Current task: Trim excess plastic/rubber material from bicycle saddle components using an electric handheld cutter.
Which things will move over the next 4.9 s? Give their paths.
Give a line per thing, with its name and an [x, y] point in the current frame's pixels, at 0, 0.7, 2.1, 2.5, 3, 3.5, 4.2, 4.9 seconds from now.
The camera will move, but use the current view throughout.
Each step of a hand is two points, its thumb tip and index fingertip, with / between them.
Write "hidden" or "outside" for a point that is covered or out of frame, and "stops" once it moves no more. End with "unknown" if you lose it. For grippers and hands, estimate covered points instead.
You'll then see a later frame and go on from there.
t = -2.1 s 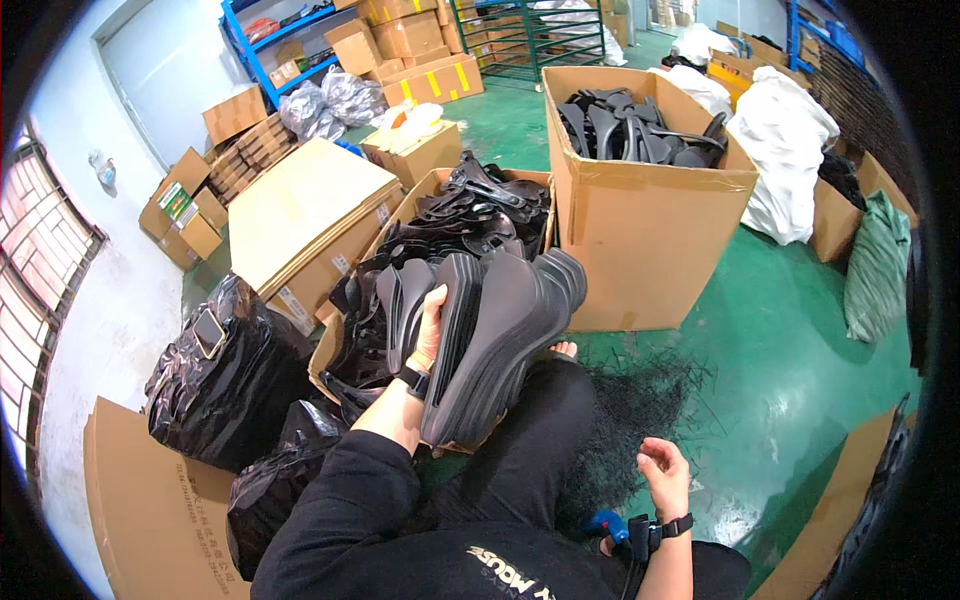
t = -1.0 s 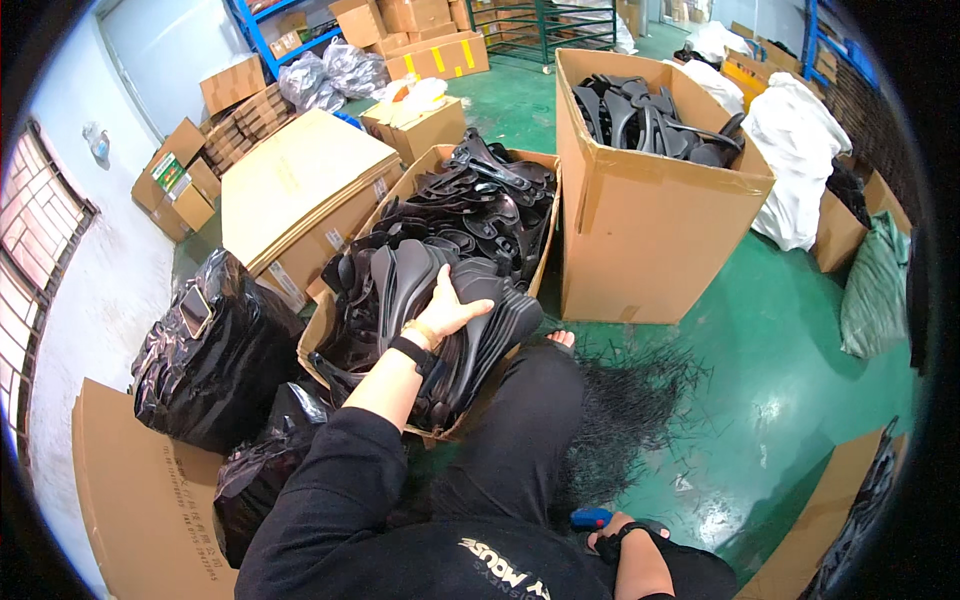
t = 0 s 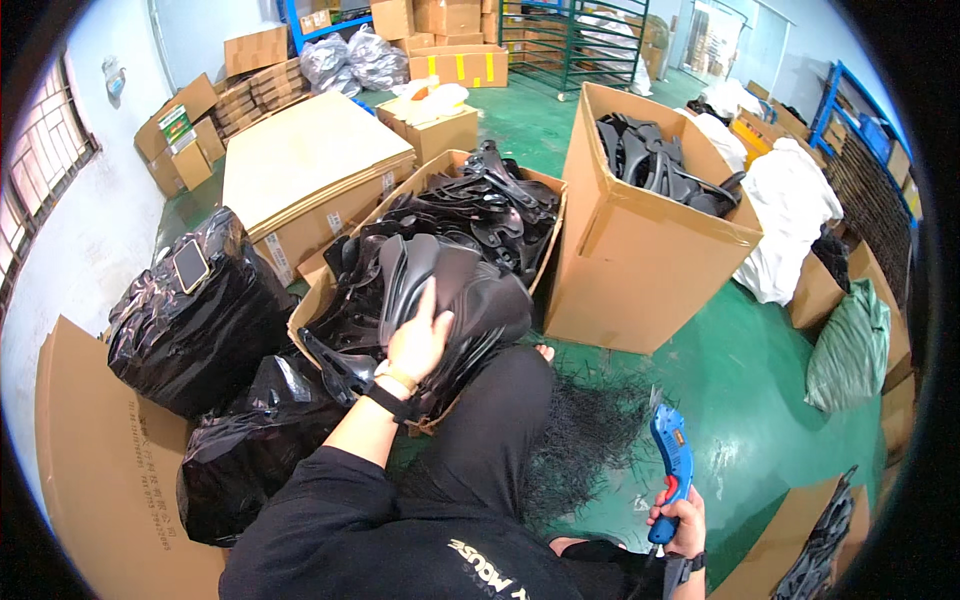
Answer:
blue electric cutter: [672, 462] [682, 447] [641, 472] [669, 445] [667, 445] [633, 477] [654, 459] [660, 471]
black split saddle cover: [442, 292] [644, 357] [652, 357] [651, 386] [645, 390] [614, 405] [614, 432] [610, 431]
left hand: [449, 321]/[430, 287] [658, 402]/[665, 400] [654, 374]/[664, 382] [650, 400]/[655, 415] [653, 360]/[667, 377] [639, 355]/[642, 380] [644, 387]/[644, 413] [636, 402]/[628, 426]
right hand: [668, 506]/[670, 481] [656, 462]/[658, 451] [620, 494]/[619, 487] [648, 464]/[647, 458] [642, 468]/[643, 456] [617, 498]/[615, 495] [632, 478]/[633, 477] [639, 493]/[636, 489]

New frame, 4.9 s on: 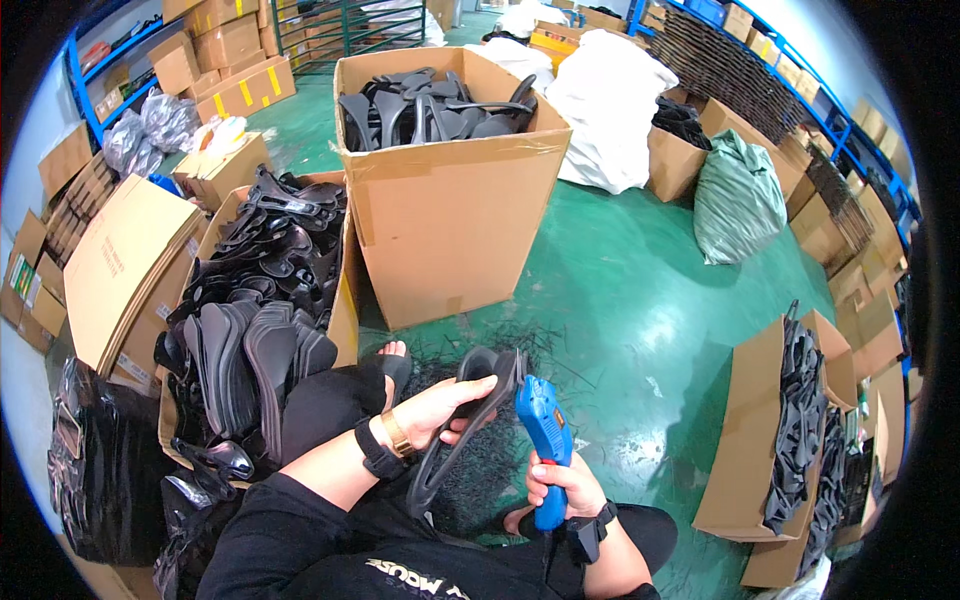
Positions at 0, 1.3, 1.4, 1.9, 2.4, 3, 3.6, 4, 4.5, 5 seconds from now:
blue electric cutter: [549, 441] [573, 414] [559, 428] [540, 440] [565, 421] [542, 439] [545, 442] [535, 454] [541, 435] [549, 420]
black split saddle cover: [473, 420] [465, 363] [459, 359] [465, 349] [457, 336] [453, 326] [463, 317] [480, 328] [497, 369] [502, 391]
left hand: [487, 378]/[492, 405] [484, 361]/[491, 366] [474, 349]/[480, 359] [484, 358]/[497, 364] [490, 368]/[499, 352] [476, 371]/[489, 353] [468, 343]/[477, 323] [468, 339]/[481, 340] [486, 390]/[488, 376] [492, 415]/[494, 400]
right hand: [536, 473]/[533, 467] [565, 436]/[559, 431] [545, 456]/[541, 452] [524, 472]/[526, 470] [549, 451]/[550, 449] [526, 471]/[530, 465] [531, 472]/[534, 468] [522, 484]/[524, 480] [525, 468]/[528, 464] [528, 449]/[531, 442]

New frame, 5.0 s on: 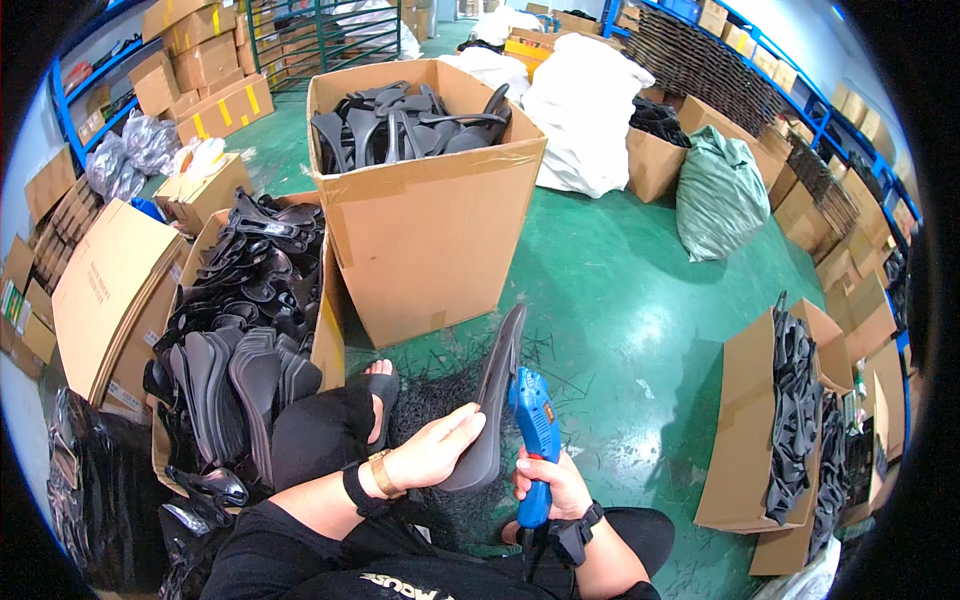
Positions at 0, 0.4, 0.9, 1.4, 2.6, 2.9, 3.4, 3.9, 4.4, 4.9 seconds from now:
blue electric cutter: [537, 435] [561, 420] [616, 393] [559, 411] [519, 464] [520, 466] [528, 449] [555, 418] [617, 387] [569, 404]
black split saddle cover: [489, 408] [497, 428] [500, 397] [428, 361] [420, 320] [427, 322] [456, 346] [476, 373] [529, 417] [487, 415]
left hand: [480, 432]/[482, 416] [483, 444]/[488, 440] [483, 447]/[502, 429] [462, 373]/[471, 373] [448, 351]/[454, 320] [449, 358]/[466, 325] [476, 394]/[493, 360] [491, 425]/[511, 393] [499, 462]/[501, 416] [503, 385]/[511, 377]
right hand: [518, 465]/[521, 458] [544, 448]/[545, 448] [586, 424]/[596, 406] [545, 438]/[541, 433] [510, 496]/[510, 492] [509, 500]/[510, 494] [513, 485]/[515, 482] [533, 444]/[536, 440] [588, 418]/[597, 398] [556, 435]/[557, 420]

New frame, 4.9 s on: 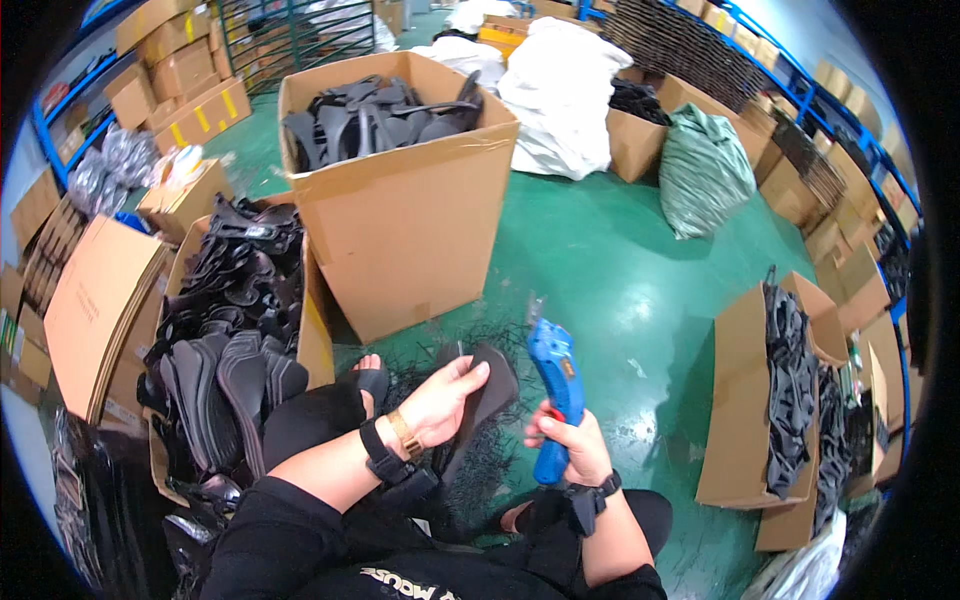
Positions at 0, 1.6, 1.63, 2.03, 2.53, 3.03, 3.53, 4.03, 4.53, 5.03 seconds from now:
blue electric cutter: [558, 390] [525, 442] [526, 443] [549, 416] [541, 430] [532, 432] [566, 400] [584, 386] [540, 408] [504, 455]
black split saddle cover: [477, 405] [449, 355] [450, 355] [463, 361] [465, 396] [471, 410] [437, 348] [488, 374] [471, 366] [412, 328]
left hand: [491, 374]/[499, 366] [470, 350]/[477, 342] [472, 352]/[478, 343] [486, 369]/[493, 360] [436, 329]/[455, 336] [452, 358]/[476, 346] [490, 379]/[493, 367] [501, 439]/[500, 429] [478, 371]/[488, 374] [402, 309]/[440, 323]
right hand: [546, 422]/[548, 407] [516, 478]/[515, 474] [517, 478]/[516, 474] [535, 452]/[534, 449] [531, 454]/[533, 450] [516, 461]/[519, 457] [551, 429]/[547, 418] [552, 415]/[562, 402] [530, 439]/[530, 430] [497, 487]/[500, 482]

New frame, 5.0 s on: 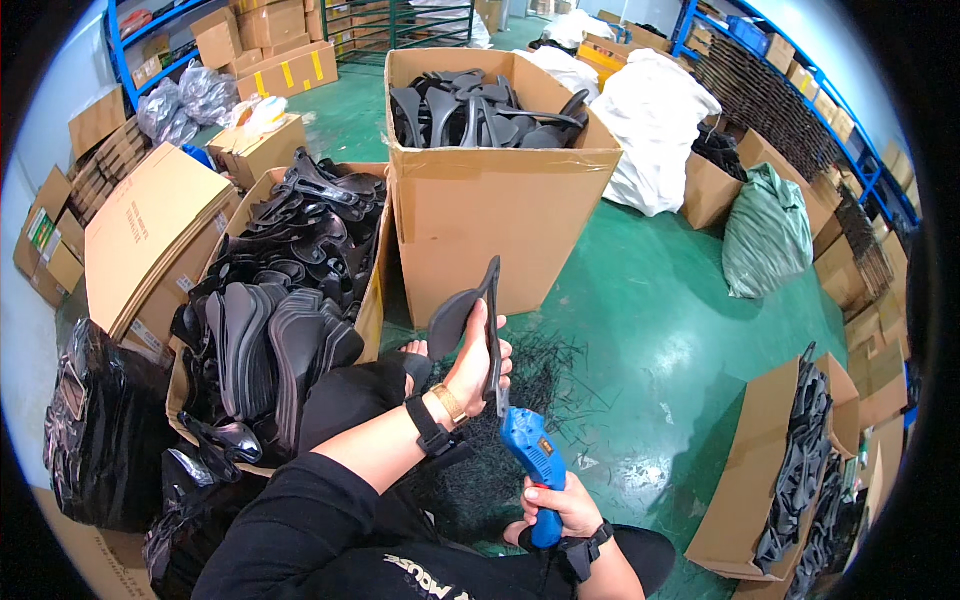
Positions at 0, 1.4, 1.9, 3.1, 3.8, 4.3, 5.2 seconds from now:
blue electric cutter: [538, 465] [544, 464] [557, 444] [616, 416] [625, 427] [621, 424] [588, 422]
black split saddle cover: [480, 322] [503, 348] [512, 378] [504, 105] [540, 122] stops
black split saddle cover: hidden hidden hidden hidden [303, 346] [295, 301] [519, 361]
left hand: [478, 302]/[507, 324] [512, 360]/[520, 366] [524, 387]/[534, 392] [443, 126]/[453, 124] [307, 400]/[286, 378] [284, 312]/[311, 327] [558, 402]/[560, 413]
right hand: [525, 495]/[527, 490] [531, 494]/[530, 490] [537, 470]/[539, 468] [596, 438]/[600, 434] [602, 448]/[607, 443] [600, 447]/[605, 442] [575, 448]/[565, 432]

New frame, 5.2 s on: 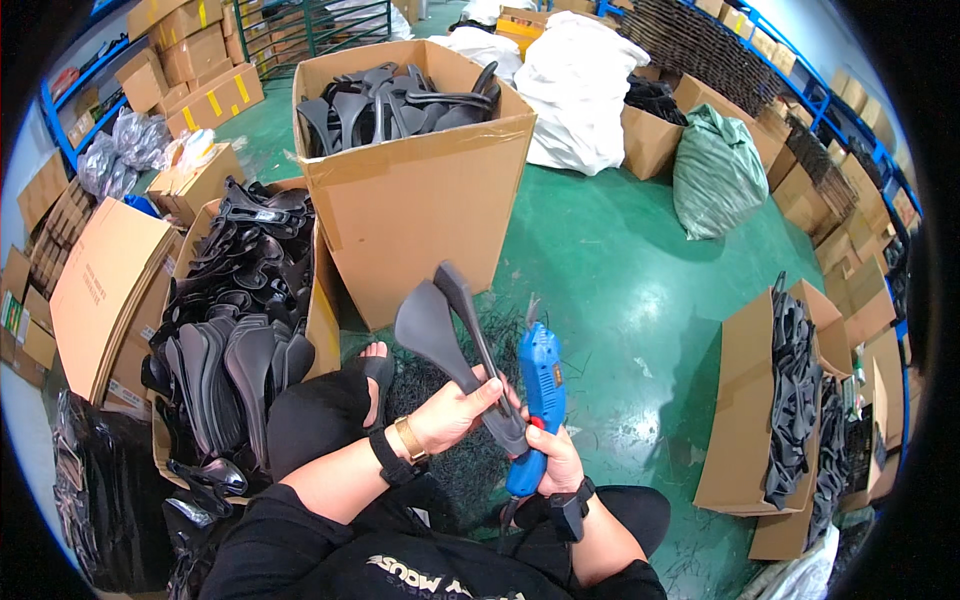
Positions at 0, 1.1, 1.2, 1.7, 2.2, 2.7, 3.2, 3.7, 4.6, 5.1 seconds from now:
blue electric cutter: [542, 397] [515, 432] [517, 425] [522, 401] [521, 423] [511, 442] [521, 423] [528, 435] [556, 384] [561, 382]
black split saddle cover: [458, 348] [456, 328] [460, 336] [458, 347] [432, 368] [445, 400] [456, 423] [453, 418] [506, 398] [475, 382]
left hand: [505, 383]/[512, 393] [466, 352]/[486, 343] [469, 357]/[490, 353] [490, 380]/[502, 384] [422, 321]/[433, 334] [440, 334]/[461, 371] [457, 359]/[473, 392] [461, 357]/[476, 392] [507, 419]/[502, 365] [521, 402]/[529, 393]
right hand: [531, 427]/[522, 411] [506, 468]/[505, 462] [506, 461]/[506, 454] [510, 428]/[506, 414] [508, 453]/[509, 449] [500, 473]/[503, 468] [506, 455]/[512, 452] [516, 468]/[519, 464] [539, 419]/[551, 396] [543, 415]/[551, 398]

